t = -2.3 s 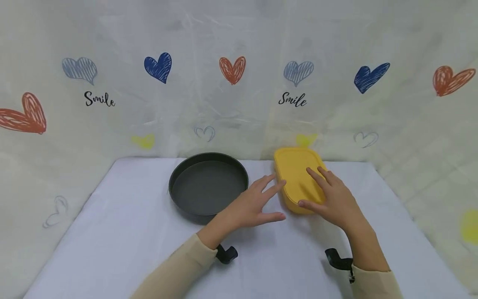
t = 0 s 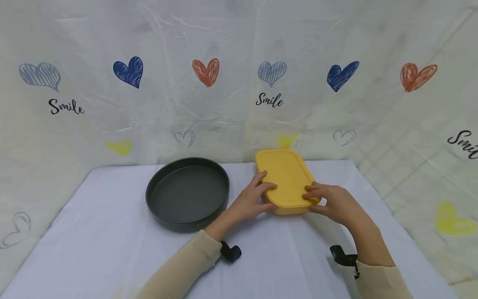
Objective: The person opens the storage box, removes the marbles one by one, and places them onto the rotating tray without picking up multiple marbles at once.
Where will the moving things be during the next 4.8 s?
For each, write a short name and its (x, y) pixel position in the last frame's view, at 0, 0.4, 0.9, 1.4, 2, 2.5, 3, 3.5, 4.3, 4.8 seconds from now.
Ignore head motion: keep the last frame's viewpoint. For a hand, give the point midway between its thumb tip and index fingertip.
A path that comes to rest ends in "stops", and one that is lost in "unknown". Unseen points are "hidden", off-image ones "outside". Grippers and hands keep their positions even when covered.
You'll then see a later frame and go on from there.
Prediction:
yellow plastic lid: (287, 177) (287, 177) (286, 175) (288, 171) (290, 166) (296, 157) (308, 147) (325, 147) (338, 162) (340, 172)
left hand: (283, 198) (284, 197) (284, 196) (282, 186) (276, 183) (280, 193) stops
right hand: (313, 205) (315, 205) (316, 200) (317, 194) (322, 185) (327, 175) (342, 167) (358, 165) (367, 172) (365, 182)

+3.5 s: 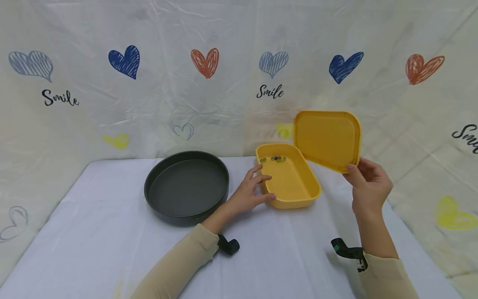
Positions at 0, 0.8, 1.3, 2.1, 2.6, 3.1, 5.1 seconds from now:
yellow plastic lid: (327, 141) (340, 157) (342, 167) (327, 176) stops
right hand: (360, 160) (369, 168) (367, 177) (346, 201) (345, 201) (314, 160) unknown

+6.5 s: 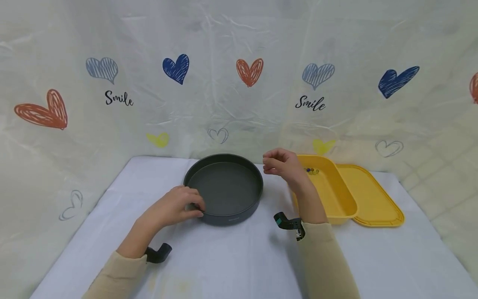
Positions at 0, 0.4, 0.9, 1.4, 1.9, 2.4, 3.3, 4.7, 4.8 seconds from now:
yellow-green glass marble: (264, 164) (237, 176) (230, 194) (209, 163) stops
green glass marble: hidden (294, 171) (294, 171) (294, 171) (294, 171) (294, 171) hidden (255, 157) (250, 161)
right hand: (271, 158) (241, 178) (235, 196) (240, 184) (269, 155) (299, 161) (299, 181) (264, 154) (259, 157)

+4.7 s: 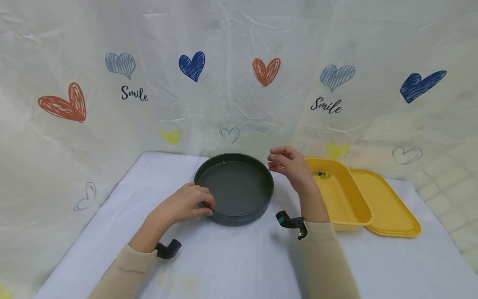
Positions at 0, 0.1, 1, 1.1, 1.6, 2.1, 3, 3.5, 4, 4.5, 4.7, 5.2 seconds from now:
green glass marble: (270, 158) (265, 162) (243, 191) (243, 193) (238, 203) (225, 162) stops
right hand: (277, 155) (272, 158) (248, 193) (247, 195) (244, 205) (243, 204) (280, 158) (305, 165) (316, 171) (319, 175) (320, 177) (320, 170)

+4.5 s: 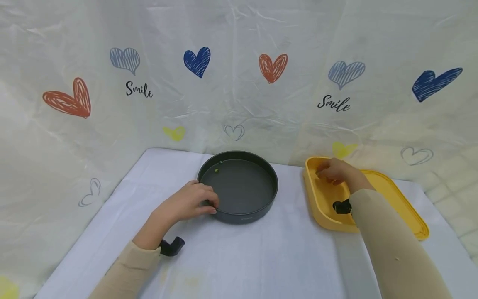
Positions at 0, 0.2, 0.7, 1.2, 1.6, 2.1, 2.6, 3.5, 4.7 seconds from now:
green glass marble: (317, 174) (317, 175) (320, 169) (301, 163) (285, 165) (264, 167) (259, 170) (243, 187) (237, 206)
right hand: (325, 174) (326, 176) (326, 170) (308, 162) (292, 163) (272, 164) (265, 166) (248, 188) (243, 201)

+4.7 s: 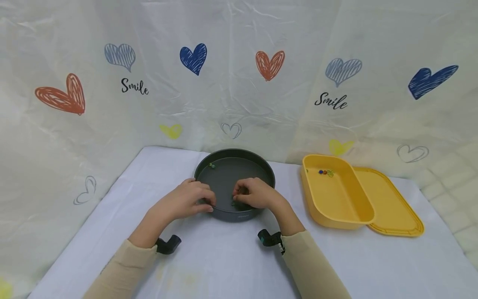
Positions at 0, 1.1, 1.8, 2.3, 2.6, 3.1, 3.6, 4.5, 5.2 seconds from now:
green glass marble: (234, 203) hidden hidden (209, 165) stops
green glass marble: (307, 171) (307, 171) (307, 171) (307, 171) (307, 171) (308, 172) (309, 173) (300, 160) (262, 161)
right hand: (240, 199) (261, 171) (298, 159) (315, 161) (320, 164) (312, 174) (312, 183) (308, 150) (274, 155)

